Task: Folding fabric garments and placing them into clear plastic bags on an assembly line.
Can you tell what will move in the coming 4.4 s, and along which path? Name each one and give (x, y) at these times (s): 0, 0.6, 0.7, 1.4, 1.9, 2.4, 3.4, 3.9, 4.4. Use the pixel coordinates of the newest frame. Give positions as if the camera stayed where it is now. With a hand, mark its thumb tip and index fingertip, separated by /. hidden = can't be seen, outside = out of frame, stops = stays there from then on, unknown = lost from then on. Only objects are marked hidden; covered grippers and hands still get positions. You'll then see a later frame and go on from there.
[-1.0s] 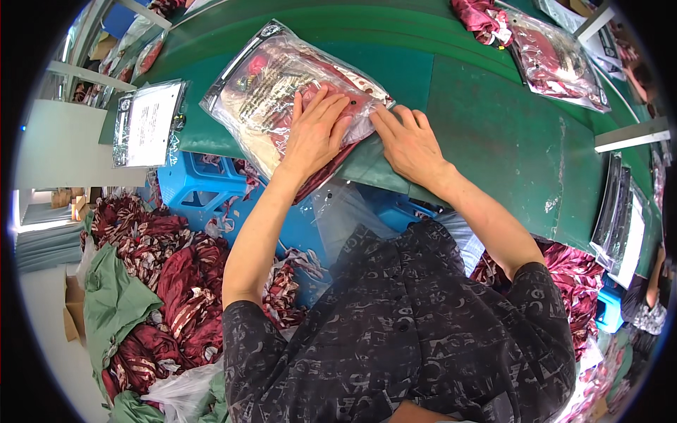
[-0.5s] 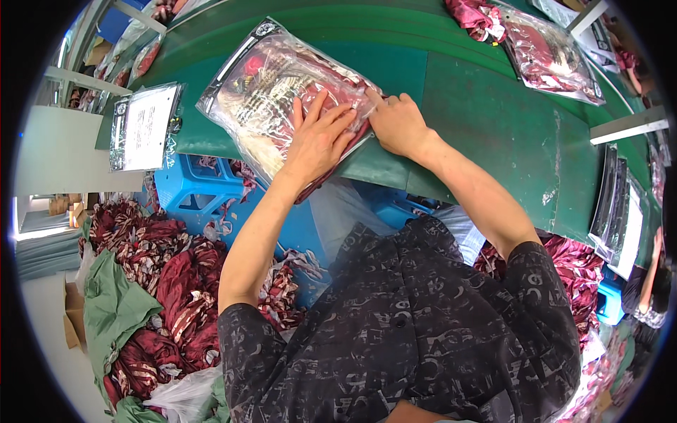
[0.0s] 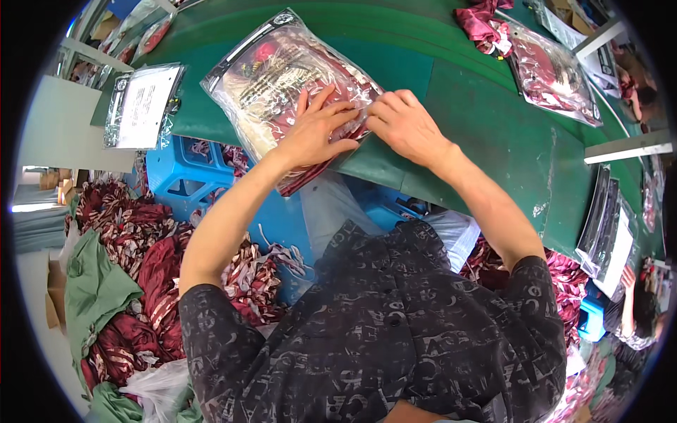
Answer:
clear plastic bag with maroon and cream garment: (291, 97) (293, 106) (293, 108) (297, 114) (284, 110) (287, 109) (309, 115) (308, 110) (323, 108)
left hand: (343, 132)/(353, 118) (333, 148)/(341, 142) (334, 149)/(342, 143) (342, 159)/(353, 144) (265, 175)/(252, 158) (303, 172)/(308, 164) (330, 181)/(331, 167) (330, 175)/(360, 164) (368, 107)/(363, 78)
right hand: (377, 129)/(374, 122) (372, 126)/(371, 121) (371, 125)/(372, 120) (377, 127)/(378, 121) (336, 138)/(334, 130) (321, 171)/(318, 167) (334, 161)/(332, 158) (399, 130)/(417, 109) (398, 126)/(426, 104)

